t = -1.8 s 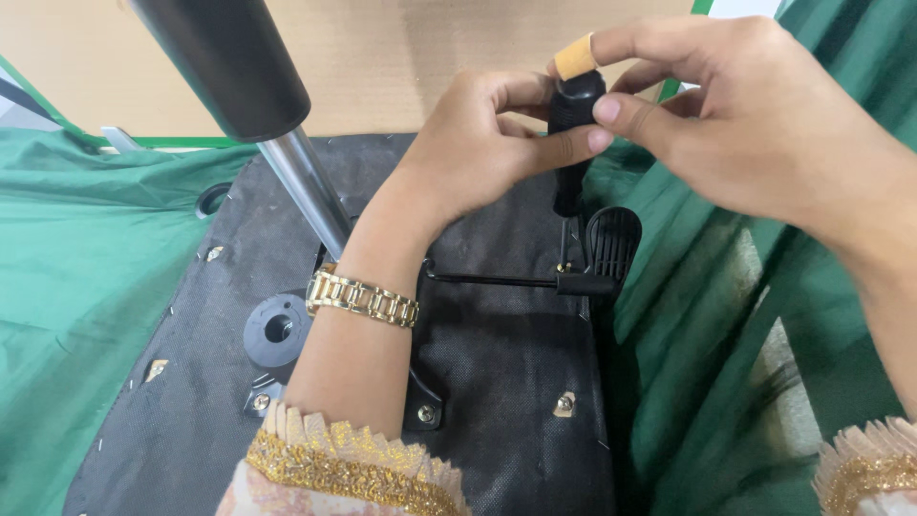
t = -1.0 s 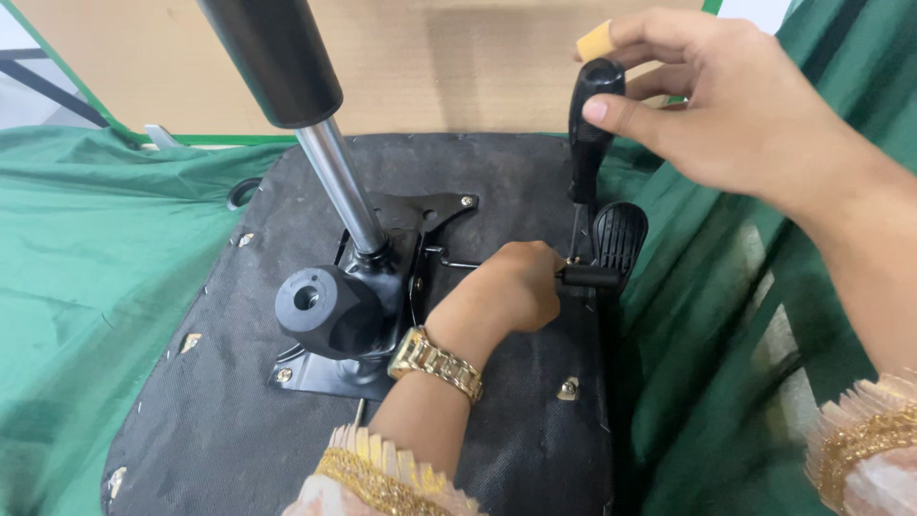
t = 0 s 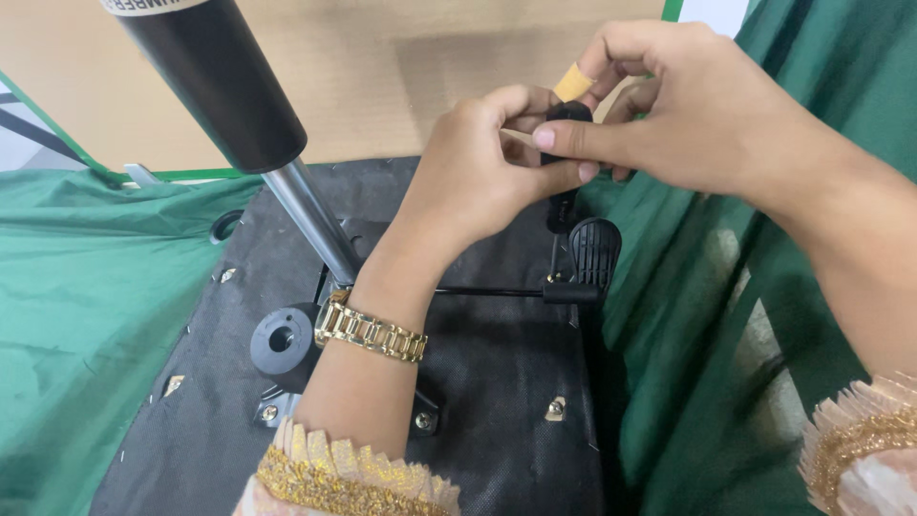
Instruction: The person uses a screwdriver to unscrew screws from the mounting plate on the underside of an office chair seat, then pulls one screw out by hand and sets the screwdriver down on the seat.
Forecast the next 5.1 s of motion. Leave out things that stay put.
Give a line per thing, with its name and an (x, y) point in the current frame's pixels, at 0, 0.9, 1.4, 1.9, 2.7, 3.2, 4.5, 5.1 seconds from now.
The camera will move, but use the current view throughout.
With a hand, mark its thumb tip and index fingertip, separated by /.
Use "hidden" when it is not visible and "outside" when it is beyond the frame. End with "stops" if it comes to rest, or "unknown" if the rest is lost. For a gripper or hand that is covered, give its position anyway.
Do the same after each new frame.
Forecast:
black-handled screwdriver: (563, 179) (565, 176) (562, 181) (560, 180) (566, 167) (569, 185) (534, 162) (547, 157)
left hand: (584, 175)/(555, 121) (599, 162)/(564, 108) (585, 164)/(561, 84) (586, 159)/(557, 82) (610, 162)/(570, 83) (601, 169)/(577, 87) (500, 128)/(506, 105) (522, 81)/(523, 92)
right hand: (554, 141)/(577, 105) (563, 111)/(560, 88) (570, 125)/(569, 90) (570, 130)/(569, 90) (575, 143)/(583, 96) (565, 151)/(568, 110) (514, 129)/(535, 75) (525, 111)/(552, 72)

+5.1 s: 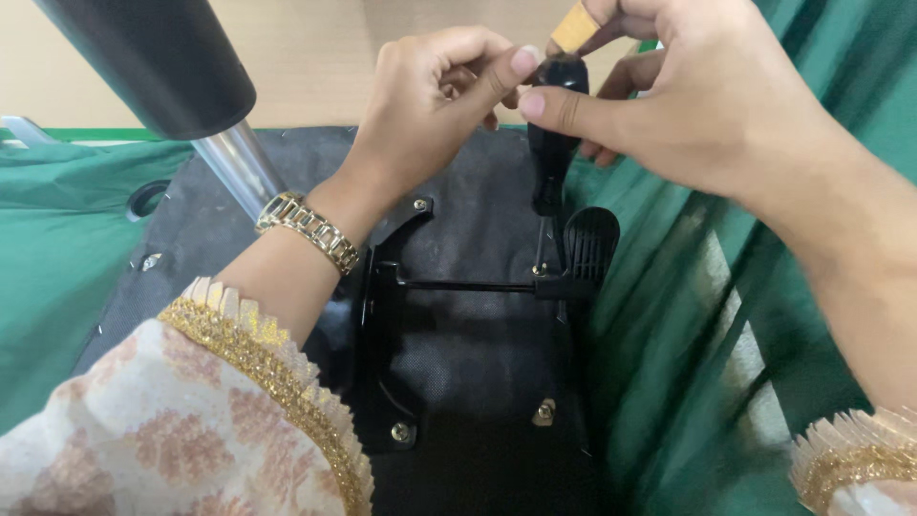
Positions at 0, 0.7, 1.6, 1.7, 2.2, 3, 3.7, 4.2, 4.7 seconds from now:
left hand: (530, 63)/(527, 75) (549, 174)/(554, 131) (562, 186)/(558, 148) (560, 193)/(556, 160) (564, 192)/(570, 157) (566, 176)/(574, 160) (563, 180)/(568, 166) (559, 179)/(564, 156) (563, 182)/(556, 168)
right hand: (534, 97)/(564, 54) (555, 112)/(566, 79) (554, 135)/(569, 69) (560, 146)/(590, 77) (542, 121)/(543, 81) (542, 134)/(560, 92) (554, 146)/(567, 95) (559, 144)/(542, 106) (566, 121)/(545, 86)

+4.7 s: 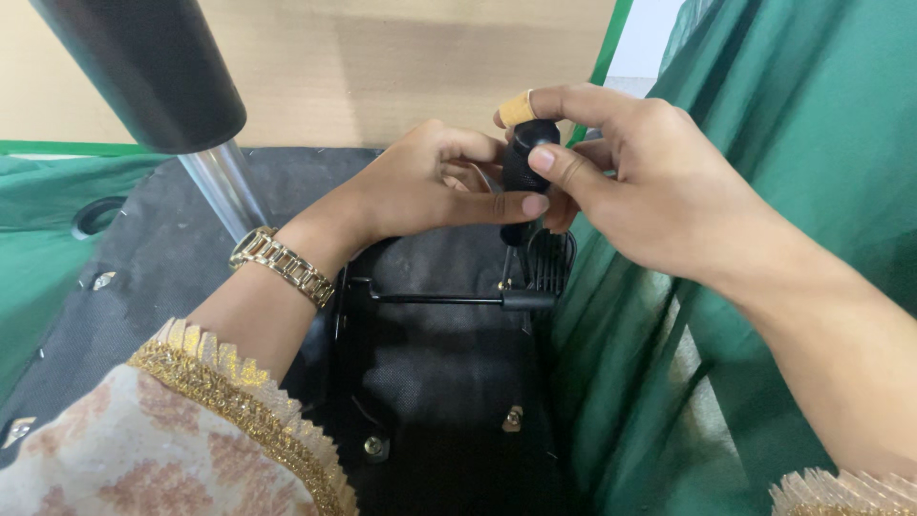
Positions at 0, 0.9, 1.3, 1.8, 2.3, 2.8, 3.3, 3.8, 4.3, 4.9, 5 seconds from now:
left hand: (537, 212)/(529, 198) (537, 204)/(544, 183) (537, 208)/(539, 191) (540, 217)/(534, 203) (533, 219)/(528, 198) (543, 218)/(544, 193) (537, 223)/(546, 183) (534, 226)/(548, 180) (534, 227)/(536, 190) (536, 232)/(537, 207) (537, 236)/(535, 205)
right hand: (538, 156)/(518, 122) (552, 148)/(551, 96) (530, 151)/(521, 97) (534, 152)/(533, 109) (543, 154)/(522, 90) (542, 146)/(536, 108) (546, 161)/(517, 111) (542, 161)/(533, 107) (532, 152)/(555, 101) stops

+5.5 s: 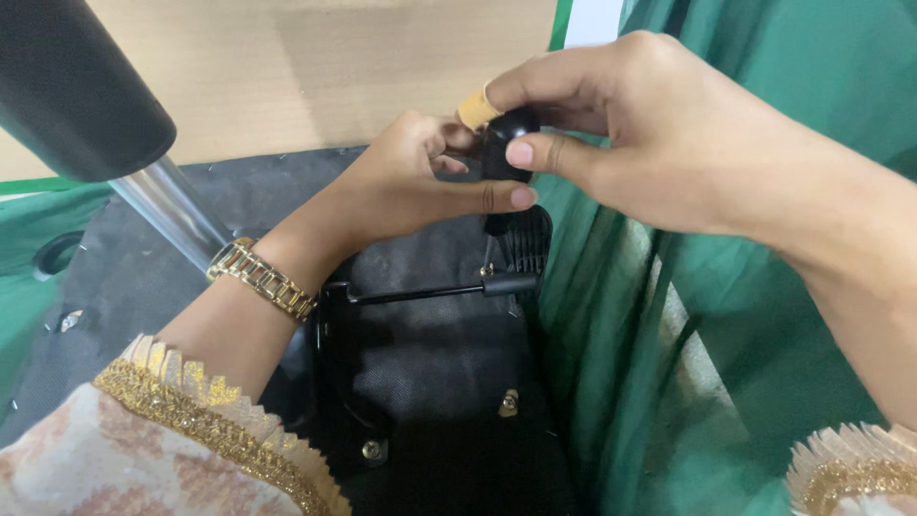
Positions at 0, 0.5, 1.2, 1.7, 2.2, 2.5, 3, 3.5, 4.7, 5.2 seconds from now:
black-handled screwdriver: (503, 179) (502, 185) (505, 176) (500, 182) (508, 183) (509, 193) (516, 179) (523, 170) (625, 275) (597, 264)
left hand: (525, 205)/(525, 159) (521, 206)/(524, 172) (514, 188)/(515, 183) (519, 197)/(527, 175) (513, 192)/(532, 164) (508, 218)/(524, 183) (504, 202)/(520, 186) (510, 176)/(527, 169) (511, 370)/(546, 332) (507, 363)/(545, 332)
right hand: (513, 151)/(487, 99) (514, 152)/(494, 108) (506, 141)/(516, 89) (512, 153)/(489, 95) (492, 136)/(507, 89) (529, 173)/(506, 128) (518, 154)/(523, 110) (516, 194)/(521, 98) (617, 261)/(643, 189) (569, 248)/(596, 177)

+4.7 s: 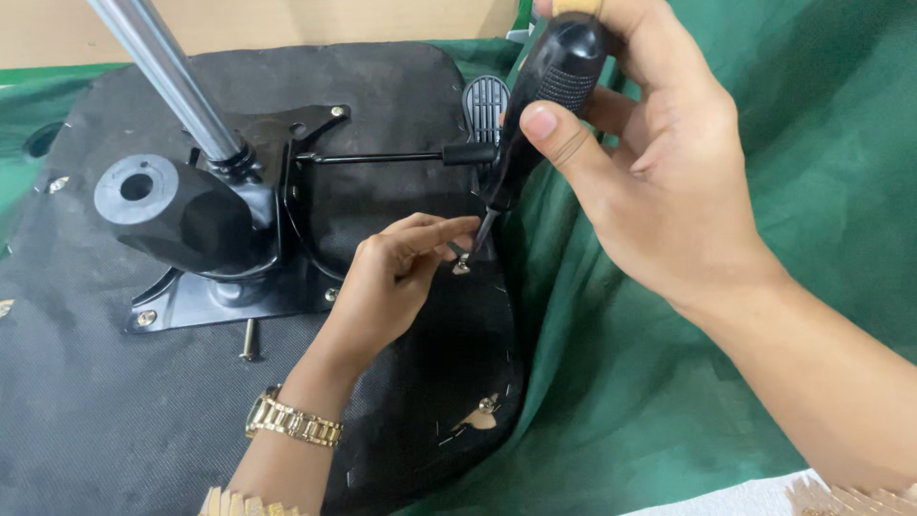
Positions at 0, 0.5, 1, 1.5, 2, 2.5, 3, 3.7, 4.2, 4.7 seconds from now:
black-handled screwdriver: (530, 129) (509, 123) (459, 136) (477, 129) (488, 123) (477, 143) (474, 139) (492, 142) (477, 136) (472, 142)
left hand: (443, 258)/(479, 223) (442, 254)/(480, 226) (488, 173)/(485, 114) (497, 165)/(498, 138) (503, 183)/(500, 161) (498, 189)/(493, 167) (494, 179)/(504, 149) (499, 198)/(467, 189) (492, 190)/(506, 163) (484, 200)/(455, 185)
right hand: (524, 115)/(552, 33) (484, 105)/(511, 24) (469, 83)/(445, 39) (473, 65)/(437, 17) (474, 68)/outside (472, 84)/(441, 31) (445, 74)/(404, 49) (480, 69)/(486, 13) (471, 80)/(443, 18) (465, 82)/(461, 23)

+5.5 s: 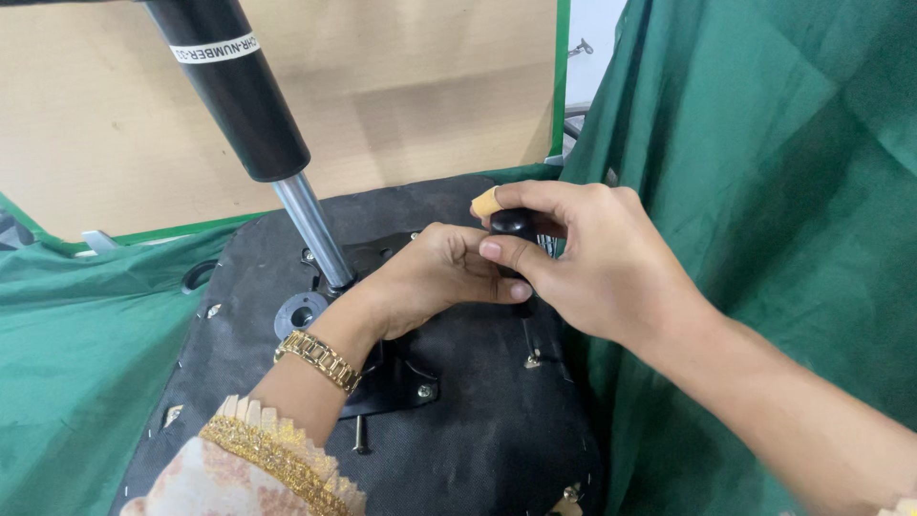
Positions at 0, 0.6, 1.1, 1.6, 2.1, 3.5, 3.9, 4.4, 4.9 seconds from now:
black-handled screwdriver: (519, 269) (519, 262) (515, 260) (523, 262) (527, 249) (645, 426) (635, 449) (590, 464) (563, 459)
left hand: (518, 291)/(530, 272) (524, 281)/(540, 263) (527, 294)/(539, 265) (532, 296)/(547, 270) (541, 285)/(549, 257) (506, 494)/(548, 466) (515, 500)/(562, 483) outside/(563, 440) (583, 493)/(586, 446)
right hand: (481, 246)/(486, 203) (516, 217)/(478, 190) (495, 226)/(498, 188) (518, 238)/(484, 215) (509, 216)/(505, 175) (628, 406)/(659, 332) (605, 423)/(639, 362) (590, 423)/(563, 346) (527, 464)/(504, 372)

